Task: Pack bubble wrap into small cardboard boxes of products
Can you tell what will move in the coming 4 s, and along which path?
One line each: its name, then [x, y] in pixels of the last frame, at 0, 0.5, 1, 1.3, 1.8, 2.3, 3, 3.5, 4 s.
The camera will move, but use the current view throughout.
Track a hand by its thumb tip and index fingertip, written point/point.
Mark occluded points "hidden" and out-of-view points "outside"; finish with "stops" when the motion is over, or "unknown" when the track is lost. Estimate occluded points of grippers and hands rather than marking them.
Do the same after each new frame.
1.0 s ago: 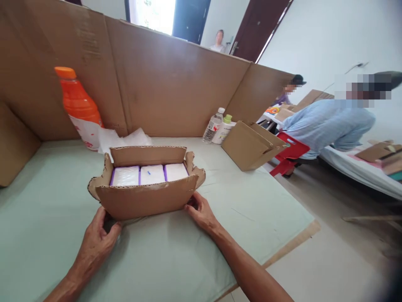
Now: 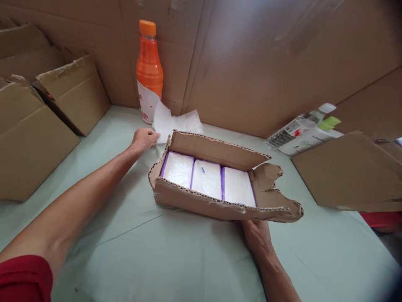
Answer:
open cardboard box with purple tissue packs: [214, 182] [216, 179] [215, 178] [213, 176] [210, 197] stops
bubble wrap sheet: [163, 122] [132, 151] [90, 175] [82, 237] [89, 229] [63, 238] [162, 286] [172, 261] [195, 275]
left hand: [156, 135]/[153, 139] [119, 154]/[114, 151] [65, 176]/[73, 169] [59, 207]/[76, 193] [111, 242]/[113, 235] [12, 241]/[11, 235] [93, 287]/[115, 268] [126, 264]/[138, 255] [159, 301]/[172, 288]
right hand: [237, 209]/[235, 216] [232, 207]/[235, 219] [230, 206]/[234, 212] [236, 208]/[236, 206] [193, 253]/[187, 243] [145, 225]/[139, 229] [225, 292]/[210, 267] outside/[256, 276] [266, 290]/[271, 276]

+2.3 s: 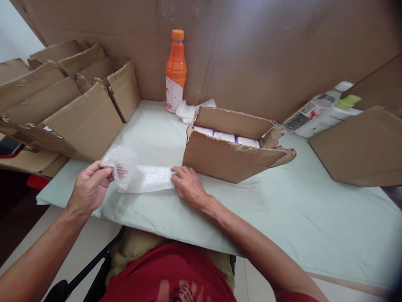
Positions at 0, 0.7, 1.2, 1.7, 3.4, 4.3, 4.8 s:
bubble wrap sheet: [138, 172] [202, 199] [203, 201] [220, 207] [197, 201] [246, 132] [240, 140]
left hand: [115, 169]/[114, 167] [156, 202]/[169, 192] [169, 201]/[176, 198] [195, 219]/[203, 215] [172, 195]/[170, 193] [234, 130]/[211, 141] unknown
right hand: [179, 181]/[174, 185] [242, 217]/[231, 203] [273, 235]/[268, 223] [274, 223]/[280, 218] [218, 209]/[220, 192] [272, 131]/[272, 145] [262, 138]/[259, 135]

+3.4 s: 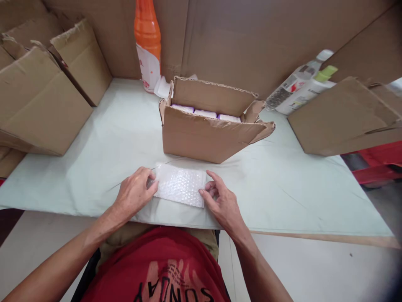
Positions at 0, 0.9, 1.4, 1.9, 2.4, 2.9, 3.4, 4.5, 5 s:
open cardboard box with purple tissue packs: [210, 123] [210, 123] [210, 123] [210, 123] [228, 124] [118, 99] [106, 67] [102, 67] [102, 67]
open cardboard box with white product carton: [342, 117] [342, 117] [342, 117] [342, 117] [342, 117] [342, 117] [342, 117] [342, 117] [366, 110]
bubble wrap sheet: [180, 185] [214, 108] [213, 121] [100, 49] stops
left hand: [155, 181]/[153, 179] [211, 101]/[188, 117] unknown
right hand: [202, 189]/[204, 173] [253, 100]/[253, 117] [244, 112]/[241, 109] [276, 132]/[276, 121] [243, 145]/[248, 141] [150, 112]/[158, 90] [123, 110]/[132, 95] [200, 157]/[200, 150] [366, 104]/[382, 121]

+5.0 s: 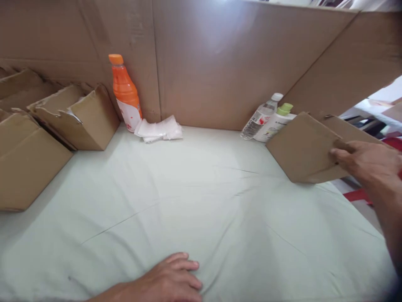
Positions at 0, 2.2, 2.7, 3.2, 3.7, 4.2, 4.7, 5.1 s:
open cardboard box with white product carton: [317, 147] [150, 157] [142, 162] [140, 163] [147, 151] stops
bubble wrap sheet: [160, 129] [168, 121] [211, 182] [212, 180] [205, 179] [204, 183] [205, 212] [195, 229]
bubble wrap sheet: hidden hidden hidden hidden [201, 164] [201, 161] [211, 142] [203, 172]
left hand: outside [134, 189]/[130, 170] [129, 192]/[122, 189] [129, 190]/[122, 179] [118, 201]/[116, 183] [203, 216]/[207, 212] [191, 235]/[194, 239] [179, 255]/[182, 262]
right hand: [320, 138]/[339, 153] [182, 112]/[184, 115] [213, 208]/[214, 215] [180, 201]/[181, 175] [213, 180]/[206, 178] [209, 174]/[204, 176] [221, 154]/[215, 154] [218, 185]/[213, 187]

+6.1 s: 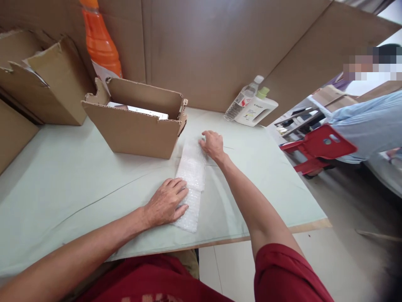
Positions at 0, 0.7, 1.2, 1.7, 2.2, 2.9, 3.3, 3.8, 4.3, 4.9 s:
bubble wrap sheet: [188, 204] [187, 202] [185, 256] [186, 252] [186, 183] [186, 183] [189, 176] [199, 170] [196, 160] [194, 184]
bubble wrap sheet: [193, 164] [191, 158] [188, 163] [187, 166] [187, 166] [191, 147] [192, 146] [197, 149] [197, 148] [195, 170]
left hand: [185, 205]/[188, 194] [179, 221]/[182, 219] [150, 282]/[143, 300] [167, 289]/outside [177, 205]/[182, 211] [177, 209]/[184, 214] [181, 199]/[186, 203] [190, 169]/[192, 172] [186, 168]/[194, 168] [178, 195]/[189, 186]
right hand: [201, 139]/[201, 135] [197, 173]/[192, 173] [194, 185]/[191, 180] [198, 212]/[198, 212] [196, 166]/[195, 156] [195, 161]/[193, 160] [199, 157]/[196, 155] [210, 156]/[207, 154] [192, 189]/[189, 180] [198, 198]/[191, 196]

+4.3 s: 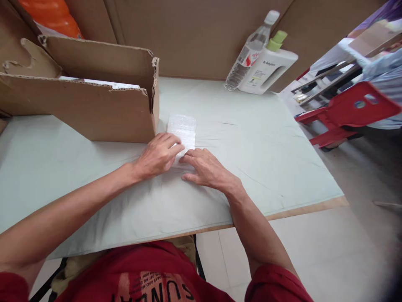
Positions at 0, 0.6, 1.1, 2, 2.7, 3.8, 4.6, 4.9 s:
open cardboard box with white product carton: [91, 92] [91, 92] [91, 92] [91, 92] [91, 92] [52, 107] [26, 110] [92, 120]
bubble wrap sheet: [182, 141] [178, 168] [180, 164] [166, 179] [155, 183] [124, 31] [128, 99] [141, 102]
bubble wrap sheet: [182, 126] [178, 153] [181, 152] [165, 179] [153, 183] [119, 28] [127, 98] [141, 102]
left hand: [173, 152]/[182, 151] [162, 182]/[175, 172] [170, 176]/[176, 166] [155, 188]/[160, 171] [152, 195]/[157, 169] [33, 127]/[61, 122] [27, 130]/[43, 116] [65, 170]/[35, 138]
right hand: [183, 174]/[180, 165] [185, 185]/[178, 183] [187, 184]/[179, 178] [172, 186]/[170, 178] [151, 192]/[152, 177] [110, 41]/outside [128, 84]/[143, 101] [144, 130]/[149, 115]

